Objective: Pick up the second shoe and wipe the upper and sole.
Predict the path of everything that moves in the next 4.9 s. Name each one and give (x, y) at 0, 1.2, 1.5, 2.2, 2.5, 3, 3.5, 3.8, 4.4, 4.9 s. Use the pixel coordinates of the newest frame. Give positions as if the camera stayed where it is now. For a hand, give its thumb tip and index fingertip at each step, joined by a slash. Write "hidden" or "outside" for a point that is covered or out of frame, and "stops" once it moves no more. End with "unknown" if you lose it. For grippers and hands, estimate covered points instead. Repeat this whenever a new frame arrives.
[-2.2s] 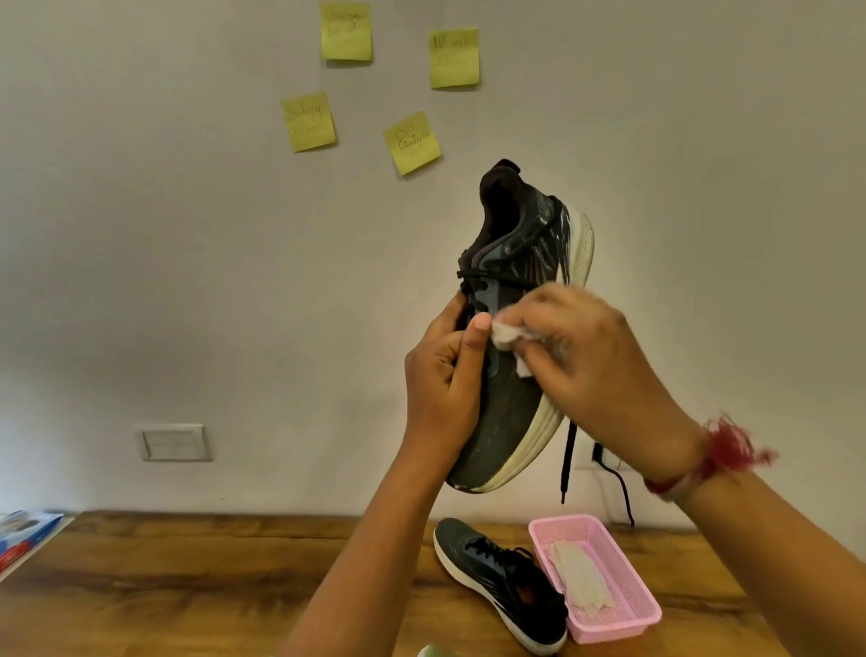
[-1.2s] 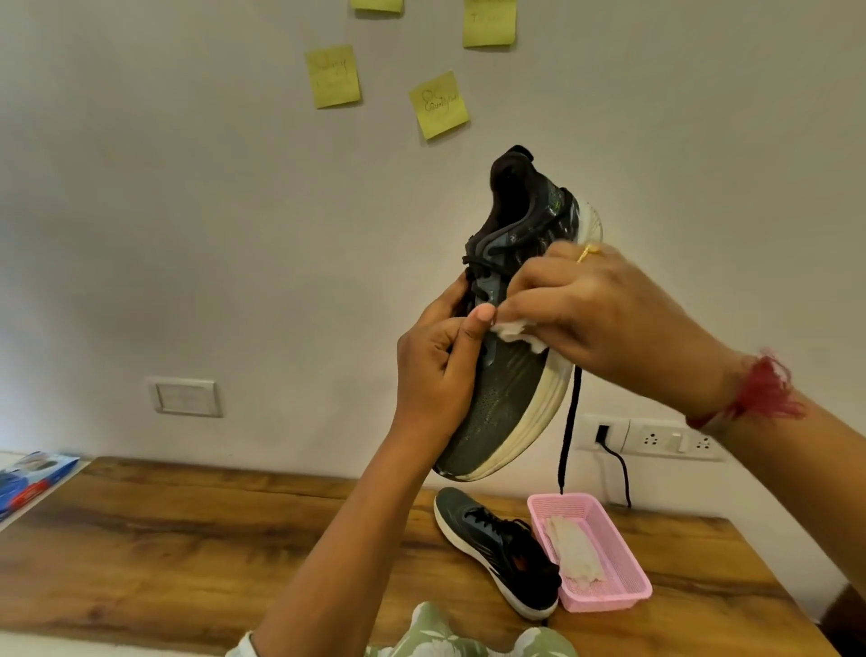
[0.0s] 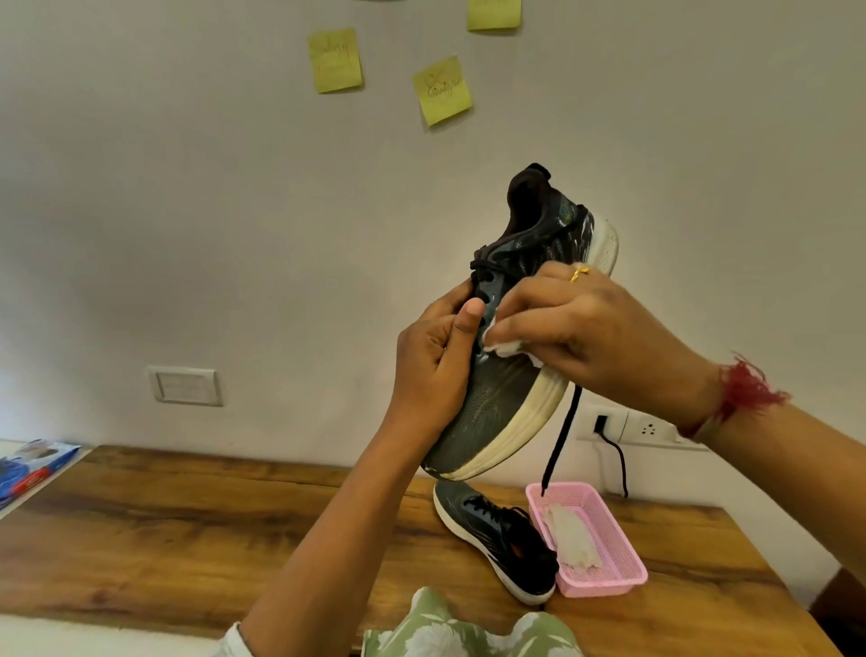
dark sneaker with cream sole: (514, 339) (506, 384) (499, 394) (496, 406) (493, 410) (491, 431) (490, 439) (491, 447) stops
crumpled white wipe: (506, 345) (505, 355) (501, 377) (513, 361) (512, 368) (501, 380) (496, 391) (498, 422) (508, 418) (511, 408)
left hand: (467, 296)/(501, 326) (477, 342)/(483, 391) (469, 353)/(474, 404) (472, 371)/(483, 424) (467, 369)/(481, 425) (466, 384)/(481, 427) (479, 413)/(479, 430) (486, 450)/(485, 425) (481, 455)/(485, 438) (478, 453)/(481, 438)
right hand: (512, 334)/(490, 333) (509, 347)/(497, 340) (503, 373)/(488, 369) (499, 358)/(522, 326) (497, 367)/(521, 343) (503, 368)/(517, 361) (524, 428)/(496, 394) (522, 449)/(495, 422) (534, 447)/(501, 427) (538, 425)/(511, 397)

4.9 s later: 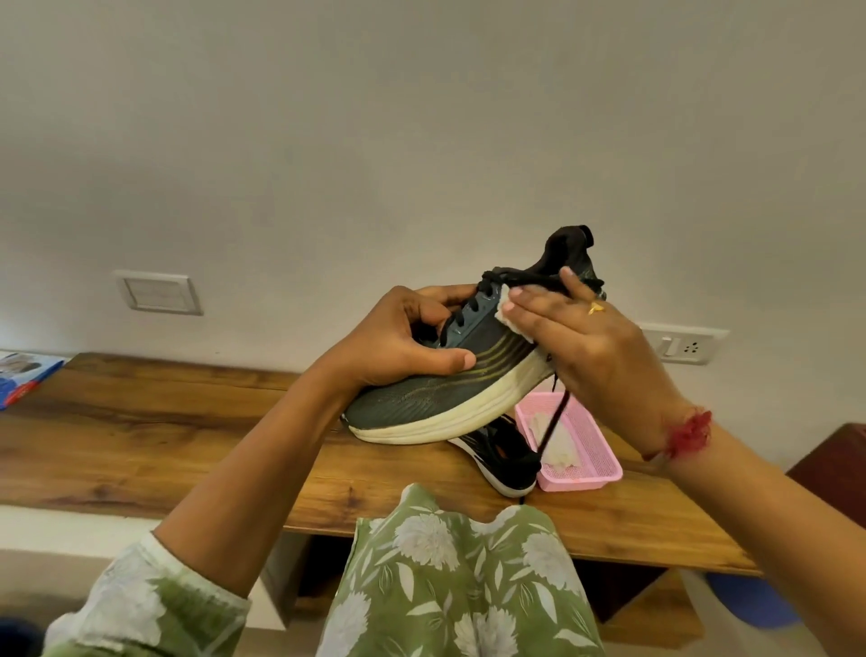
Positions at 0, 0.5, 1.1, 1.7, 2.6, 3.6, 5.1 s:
dark sneaker with cream sole: (484, 350) (485, 353) (488, 354) (479, 344) (482, 334) (470, 328) (478, 307)
crumpled white wipe: (509, 309) (497, 307) (519, 302) (500, 328) (512, 328) (486, 341) (452, 347)
left hand: (471, 356)/(473, 341) (471, 361)/(473, 351) (470, 358)/(474, 346) (470, 307)/(483, 331) (464, 305)/(477, 328) (452, 303)/(461, 331) (448, 289)/(464, 318)
right hand: (537, 328)/(509, 297) (528, 325)/(503, 299) (548, 321)/(519, 294) (538, 348)/(499, 325) (545, 346)/(507, 321) (517, 364)/(477, 345) (479, 378)/(442, 350)

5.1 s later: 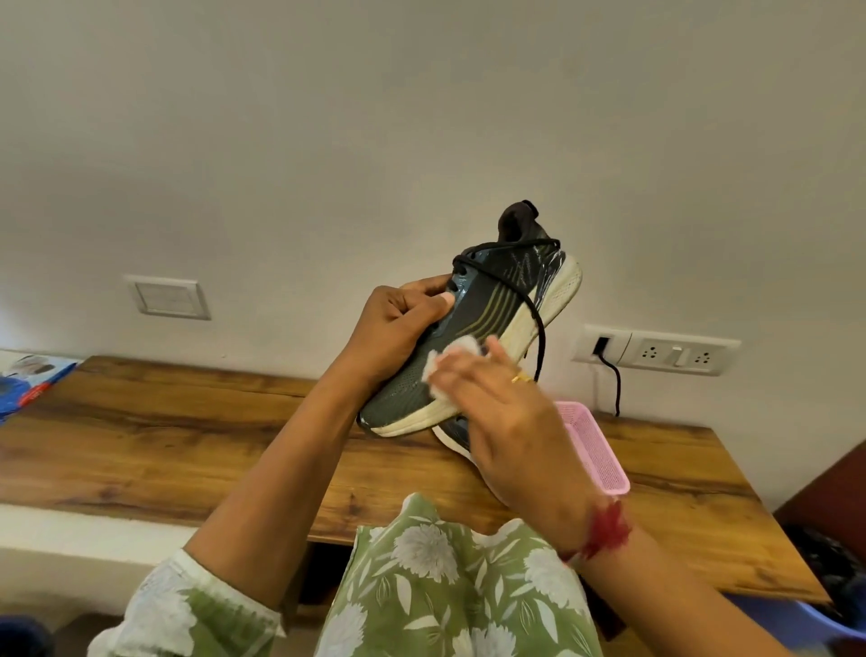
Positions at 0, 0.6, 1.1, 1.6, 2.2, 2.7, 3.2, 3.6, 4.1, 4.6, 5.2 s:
dark sneaker with cream sole: (476, 320) (479, 333) (457, 363) (450, 392) (437, 412) (456, 452) (447, 444) (449, 423) (452, 445) (459, 433) (455, 421)
crumpled white wipe: (449, 360) (431, 395) (596, 409) (530, 352) (606, 305) (530, 293) (530, 369) (524, 364) (527, 378) (529, 378) (528, 385)
left hand: (447, 300)/(461, 331) (454, 317)/(460, 350) (429, 336)/(432, 364) (439, 363)/(444, 390) (426, 385)/(426, 413) (443, 428)/(426, 463) (433, 417)/(408, 449) (428, 395)/(406, 404) (460, 416)/(438, 407) (466, 427)/(452, 381) (445, 440)/(461, 356)
right hand: (476, 393)/(440, 363) (461, 422)/(422, 399) (587, 365)/(572, 366) (482, 355)/(498, 305) (582, 304)/(596, 305) (504, 311)/(501, 298) (494, 404)/(500, 391) (481, 388)/(494, 386) (485, 397)/(487, 386) (478, 389)/(480, 377) (479, 386)/(476, 376)

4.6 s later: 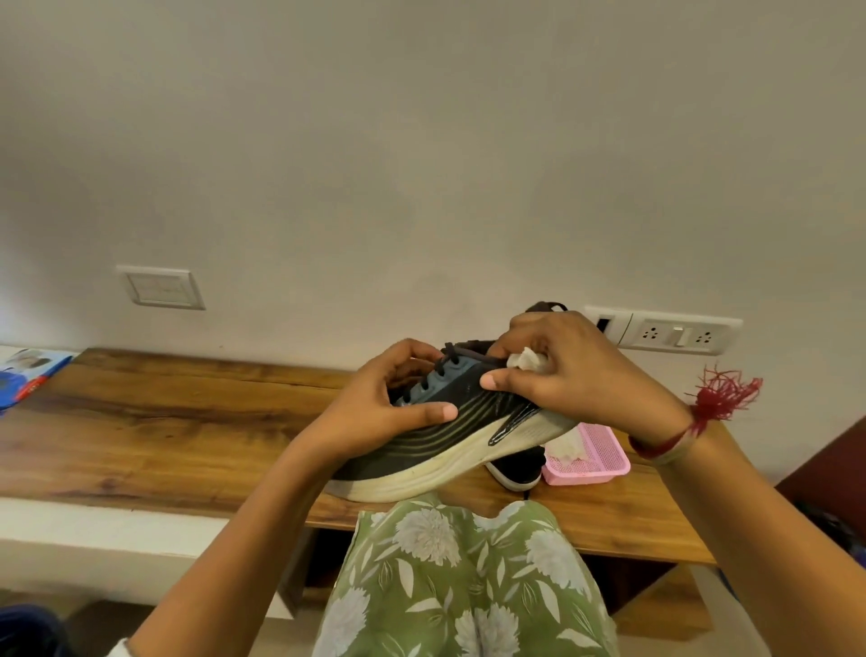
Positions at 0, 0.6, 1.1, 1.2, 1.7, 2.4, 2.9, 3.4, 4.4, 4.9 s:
dark sneaker with cream sole: (457, 417) (452, 406) (448, 392) (450, 391) (448, 379) (442, 421) (439, 419) (430, 421) (472, 436) (464, 436)
crumpled white wipe: (528, 360) (526, 368) (521, 383) (522, 386) (529, 387) (512, 385) (530, 328) (442, 376) (515, 368) (498, 377)
left hand: (464, 411)/(450, 365) (443, 425)/(458, 340) (461, 411)/(424, 276) (460, 407)/(422, 286) (455, 388)/(410, 341) (462, 379)/(470, 372) (430, 358)/(454, 374) (444, 344)/(461, 371) (479, 351)/(496, 386) (473, 353)/(487, 389)
right hand: (476, 372)/(478, 360) (476, 369)/(474, 359) (478, 370)/(476, 357) (482, 371)/(480, 357) (491, 367)/(493, 353) (472, 374)/(469, 364) (529, 307)/(508, 286) (470, 403)/(447, 382) (535, 396)/(511, 371) (528, 397)/(496, 380)

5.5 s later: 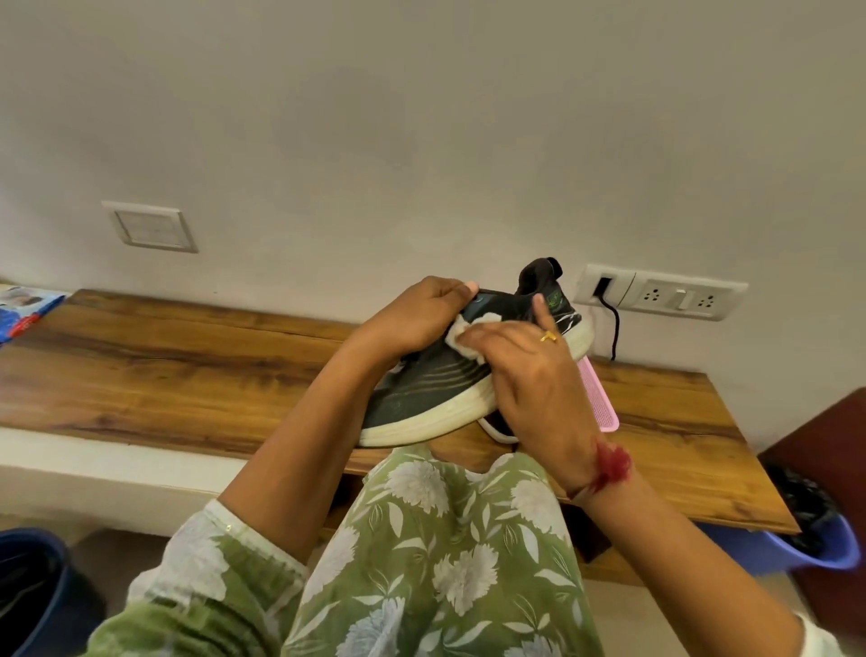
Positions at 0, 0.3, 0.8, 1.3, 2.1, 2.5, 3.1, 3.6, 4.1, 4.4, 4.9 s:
dark sneaker with cream sole: (453, 368) (453, 368) (463, 346) (478, 338) (459, 355) (452, 383) (444, 401) (447, 407) (454, 401) (463, 404) (449, 409)
crumpled white wipe: (470, 333) (452, 350) (442, 369) (414, 398) (515, 324) (562, 304) (513, 328) (474, 349) (500, 335) (497, 333) (473, 371)
left hand: (473, 278)/(480, 316) (473, 276)/(482, 314) (470, 277)/(464, 318) (477, 261)/(474, 305) (460, 268)/(481, 304) (425, 300)/(456, 337) (425, 314)/(438, 367) (437, 310)/(441, 365) (439, 310)/(444, 365) (451, 313)/(453, 369) (431, 319)/(438, 374)
right hand: (495, 347)/(463, 336) (478, 370)/(442, 358) (469, 390)/(437, 372) (442, 430)/(406, 413) (550, 336)/(518, 314) (584, 310)/(569, 286) (520, 343)/(508, 322) (489, 382)/(465, 355) (523, 363)/(497, 327) (523, 340)/(526, 330) (499, 377)/(490, 382)

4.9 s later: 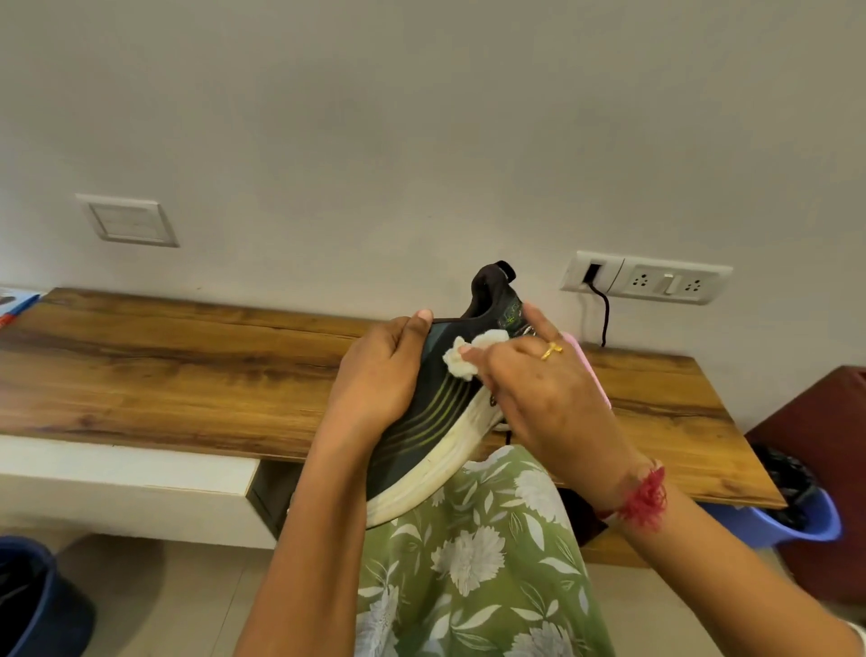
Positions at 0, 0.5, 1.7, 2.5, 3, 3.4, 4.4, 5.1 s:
dark sneaker with cream sole: (447, 393) (442, 391) (452, 387) (448, 382) (448, 375) (451, 375) (453, 380) (435, 383)
crumpled white wipe: (470, 354) (474, 352) (490, 328) (496, 313) (466, 310) (468, 316) (445, 338) (582, 278)
left hand: (426, 302)/(434, 358) (424, 298)/(431, 352) (431, 294)/(441, 348) (426, 294)/(433, 346) (426, 287)/(433, 342) (437, 281)/(437, 340) (440, 277)/(443, 338) (413, 299)/(421, 358)
right hand: (496, 359)/(487, 363) (496, 358)/(490, 361) (513, 338)/(491, 326) (515, 322)/(497, 314) (484, 316)/(466, 310) (478, 325)/(463, 317) (456, 339)/(446, 336) (593, 262)/(593, 243)

